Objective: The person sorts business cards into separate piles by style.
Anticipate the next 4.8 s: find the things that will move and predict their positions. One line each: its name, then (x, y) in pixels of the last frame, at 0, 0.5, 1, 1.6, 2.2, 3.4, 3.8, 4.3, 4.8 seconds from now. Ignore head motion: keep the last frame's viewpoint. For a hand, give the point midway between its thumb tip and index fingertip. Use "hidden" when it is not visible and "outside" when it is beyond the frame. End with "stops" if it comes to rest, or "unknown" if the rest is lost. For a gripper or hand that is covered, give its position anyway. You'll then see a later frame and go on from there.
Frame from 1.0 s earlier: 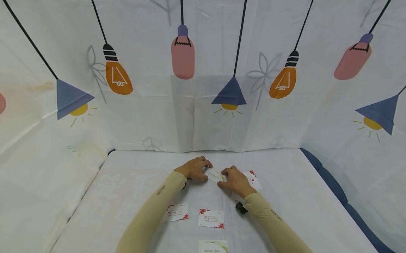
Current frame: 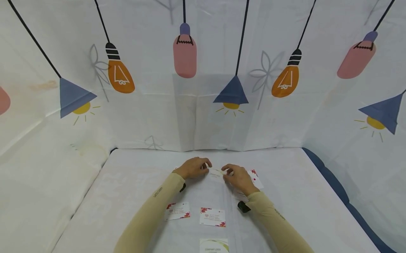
left hand: (210, 171) (208, 167) (206, 168) (206, 169) (206, 169) (218, 174) (222, 179) (228, 185) (235, 190)
right hand: (224, 175) (222, 169) (220, 169) (220, 172) (220, 171) (226, 173) (234, 179) (241, 189) (250, 196)

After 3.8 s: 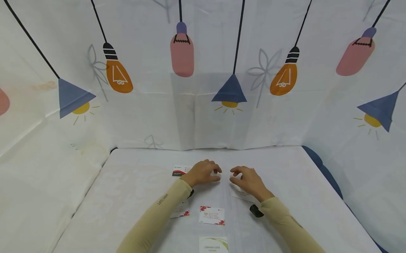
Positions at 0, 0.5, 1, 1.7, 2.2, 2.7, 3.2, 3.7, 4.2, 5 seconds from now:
white business card with green arc: (240, 193) (240, 193) (240, 193) (240, 193) (240, 193) (245, 192) (244, 191) (243, 191) (242, 191) (229, 177)
left hand: (221, 178) (227, 184) (234, 189) (237, 192) (237, 192) (237, 192) (236, 192) (235, 190) (235, 186) (222, 173)
right hand: (232, 178) (239, 187) (249, 194) (252, 197) (252, 197) (252, 197) (253, 195) (253, 194) (252, 191) (238, 177)

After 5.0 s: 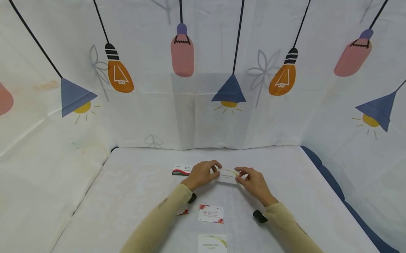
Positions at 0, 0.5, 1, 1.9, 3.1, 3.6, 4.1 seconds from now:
white business card with green arc: (228, 176) (220, 170) (215, 167) (212, 169) stops
left hand: (221, 172) (214, 166) (207, 163) (205, 166) (204, 167) stops
right hand: (237, 176) (230, 167) (224, 166) (221, 168) (221, 170) (220, 169) (218, 167)

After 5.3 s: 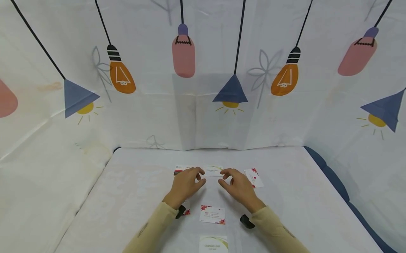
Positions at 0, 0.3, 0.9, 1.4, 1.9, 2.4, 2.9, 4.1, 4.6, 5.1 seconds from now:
left hand: (205, 180) (204, 184) (205, 196) (205, 206) (202, 220) (204, 236) (207, 247) (206, 248) (204, 246) (203, 242)
right hand: (221, 180) (222, 184) (223, 191) (223, 202) (222, 215) (223, 229) (222, 242) (224, 248) (225, 246) (222, 243)

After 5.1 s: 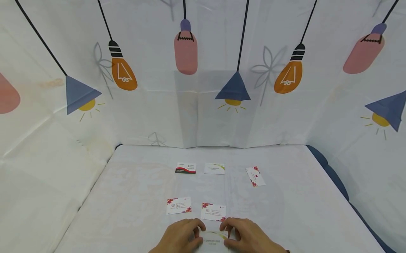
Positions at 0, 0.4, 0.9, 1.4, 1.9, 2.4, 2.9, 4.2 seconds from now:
white business card with green arc: (213, 241) (213, 239) (211, 232) (210, 223) (210, 216) (211, 204) (212, 192) (213, 176)
left hand: (204, 240) (203, 237) (201, 227) (199, 219) (199, 212) (200, 200) (202, 188) (204, 172)
right hand: (223, 242) (222, 239) (221, 232) (222, 224) (220, 216) (221, 203) (221, 191) (221, 175)

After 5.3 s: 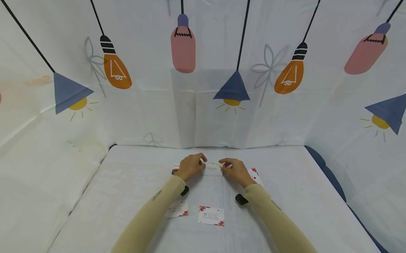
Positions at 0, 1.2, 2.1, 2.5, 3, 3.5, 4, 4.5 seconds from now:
left hand: (205, 165) (204, 166) (205, 167) (213, 167) (227, 168) (237, 166) (245, 169) (251, 170)
right hand: (221, 167) (222, 168) (231, 172) (240, 174) (254, 177) (259, 181) (260, 185) (260, 186)

